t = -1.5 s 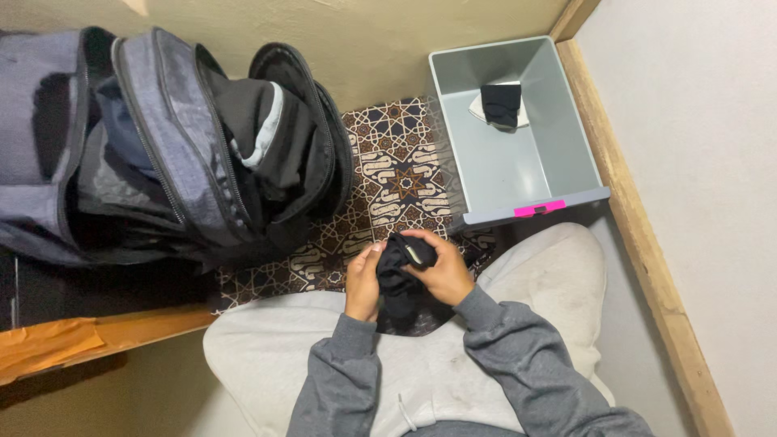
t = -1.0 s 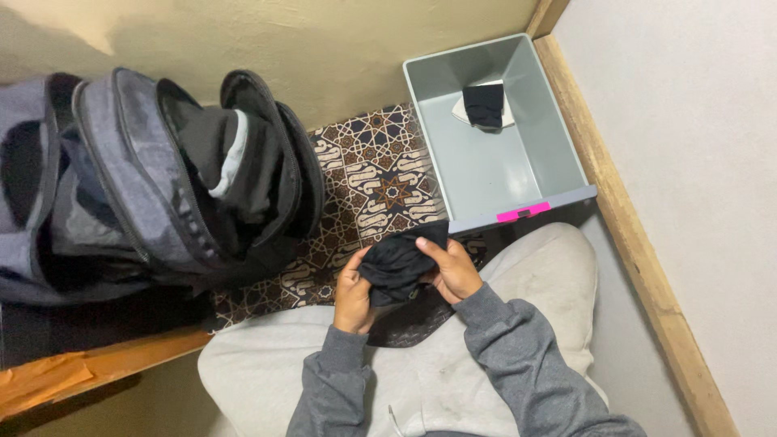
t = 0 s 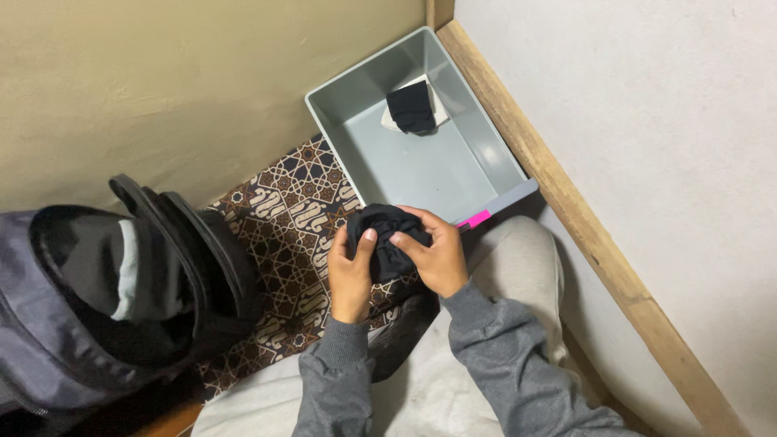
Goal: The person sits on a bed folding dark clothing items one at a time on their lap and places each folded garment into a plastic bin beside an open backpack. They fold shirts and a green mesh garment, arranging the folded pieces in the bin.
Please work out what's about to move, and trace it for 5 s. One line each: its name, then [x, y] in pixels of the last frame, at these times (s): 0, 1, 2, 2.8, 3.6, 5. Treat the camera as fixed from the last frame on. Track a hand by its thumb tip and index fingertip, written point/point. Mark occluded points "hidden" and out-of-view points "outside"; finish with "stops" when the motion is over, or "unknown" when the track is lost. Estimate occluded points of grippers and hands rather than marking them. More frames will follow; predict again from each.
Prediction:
black bundled garment: [385, 240] [422, 109] stops
blue-grey backpack: [61, 310] [61, 310] [61, 310] [61, 310] [61, 310] [106, 293]
left hand: [372, 232]/[370, 220] [391, 118]/[377, 123] [400, 168]/[384, 149] [365, 213]/[352, 183] [305, 278]/[288, 258] [243, 197]/[244, 190]
right hand: [391, 237]/[394, 208] [433, 147]/[455, 125] [429, 167]/[435, 144] [387, 193]/[386, 167] [343, 240]/[337, 212] [271, 285]/[286, 281]

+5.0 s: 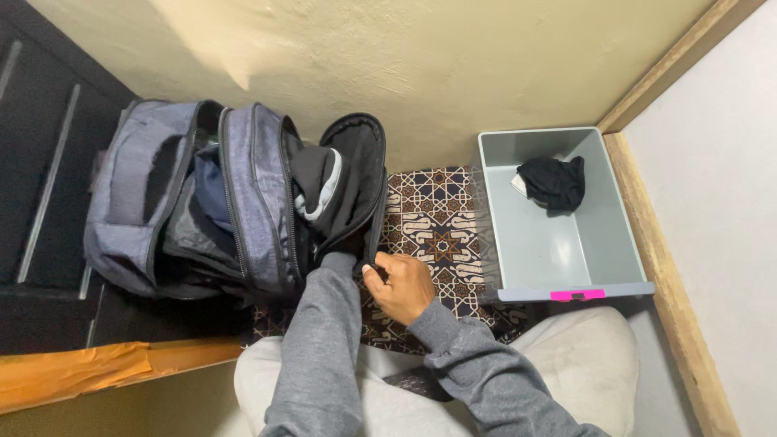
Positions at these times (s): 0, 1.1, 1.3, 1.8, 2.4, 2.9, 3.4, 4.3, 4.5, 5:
blue-grey backpack: [240, 204] [226, 208] [226, 209] [245, 208] [268, 211] [257, 206] [247, 210] stops
left hand: [353, 186]/[350, 181] [273, 236]/[306, 213] [277, 241]/[310, 223] [304, 259]/[333, 257] [384, 269]/[351, 248] [312, 259]/[296, 260] [285, 266]/[273, 272] [283, 256]/[268, 259] [285, 256]/[270, 256] [285, 251]/[270, 249]
right hand: [365, 267]/[376, 270] [401, 273]/[409, 279] [410, 276]/[416, 278] [368, 171]/[363, 168] [351, 181]/[350, 177] [353, 180]/[352, 180] [353, 179]/[352, 179] [360, 160]/[362, 167] [362, 157]/[362, 162] [362, 154]/[363, 154]

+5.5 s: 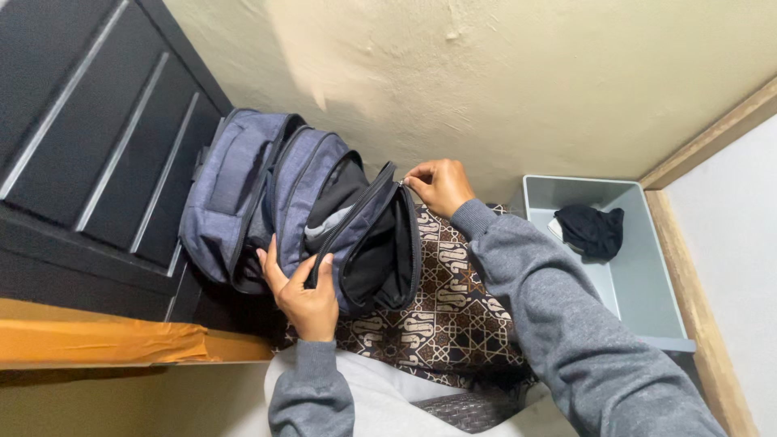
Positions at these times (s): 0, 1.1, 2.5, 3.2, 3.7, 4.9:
left hand: [332, 258]/[319, 255] [333, 256]/[321, 255] [339, 258]/[326, 257] [365, 256]/[354, 252] [378, 249]/[361, 247] [406, 293]/[401, 254]
right hand: [408, 179]/[408, 177] [402, 196]/[402, 194] [396, 242]/[399, 238] [395, 255]/[395, 248] [378, 292]/[376, 282] [416, 305]/[416, 286]

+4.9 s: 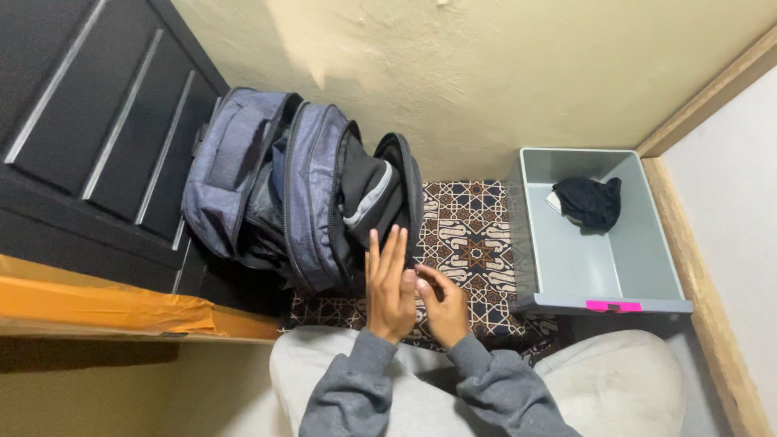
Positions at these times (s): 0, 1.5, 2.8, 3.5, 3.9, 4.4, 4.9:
black garment with grey stripe: [370, 197] [347, 291] [432, 330] [446, 325] [417, 330] [442, 311] [442, 303]
left hand: [407, 267]/[401, 230] [348, 312]/[341, 285] [411, 322]/[414, 310] [431, 351]/[432, 321] [373, 303]/[380, 303] [418, 297]/[426, 295] [416, 288]/[426, 288]
right hand: [418, 282]/[418, 264] [374, 316]/[381, 291] [435, 311]/[444, 291] [459, 300]/[464, 279] [454, 336]/[447, 307] [450, 321]/[452, 292] [449, 305]/[454, 287]

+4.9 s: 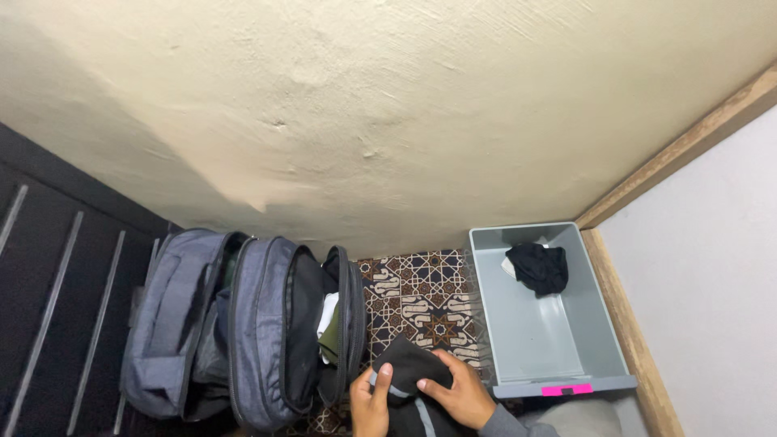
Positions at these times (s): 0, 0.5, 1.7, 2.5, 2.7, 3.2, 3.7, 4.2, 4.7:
black garment with grey stripe: [412, 386] [409, 385] [424, 390] [427, 385] [437, 363] [435, 361] [425, 397] [421, 386] [425, 387]
left hand: [386, 365]/[397, 360] [388, 368]/[397, 362] [399, 375]/[406, 353] [384, 380]/[399, 360] [412, 406]/[419, 380] [412, 412]/[379, 359] [401, 369]/[405, 361] [414, 360]/[407, 343] [421, 365]/[418, 357]
right hand: [419, 382]/[423, 360] [418, 382]/[423, 361] [443, 354]/[429, 345] [446, 368]/[438, 340] [457, 376]/[452, 331] [458, 362]/[445, 350] [458, 372]/[457, 341] [426, 374]/[423, 347] [428, 367]/[425, 350]

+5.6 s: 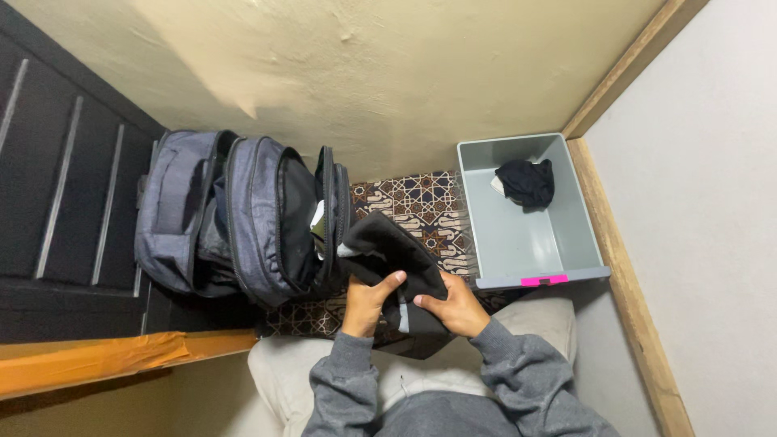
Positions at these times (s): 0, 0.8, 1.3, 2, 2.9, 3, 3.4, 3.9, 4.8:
black garment with grey stripe: [396, 279] [408, 283] [419, 313] [437, 316] [423, 290] [420, 295] [388, 273] [386, 278] [400, 287]
left hand: [401, 276]/[394, 257] [399, 279]/[396, 267] [407, 305]/[409, 285] [431, 313]/[421, 287] [423, 317]/[418, 295] [423, 318]/[418, 301] [397, 301]/[393, 292] stops
right hand: [415, 301]/[412, 280] [427, 285]/[418, 279] [426, 304]/[420, 281] [449, 273]/[442, 277] [439, 282]/[432, 276] [436, 285]/[430, 277] [416, 309]/[408, 285] [418, 301]/[408, 288] [414, 298]/[410, 277]

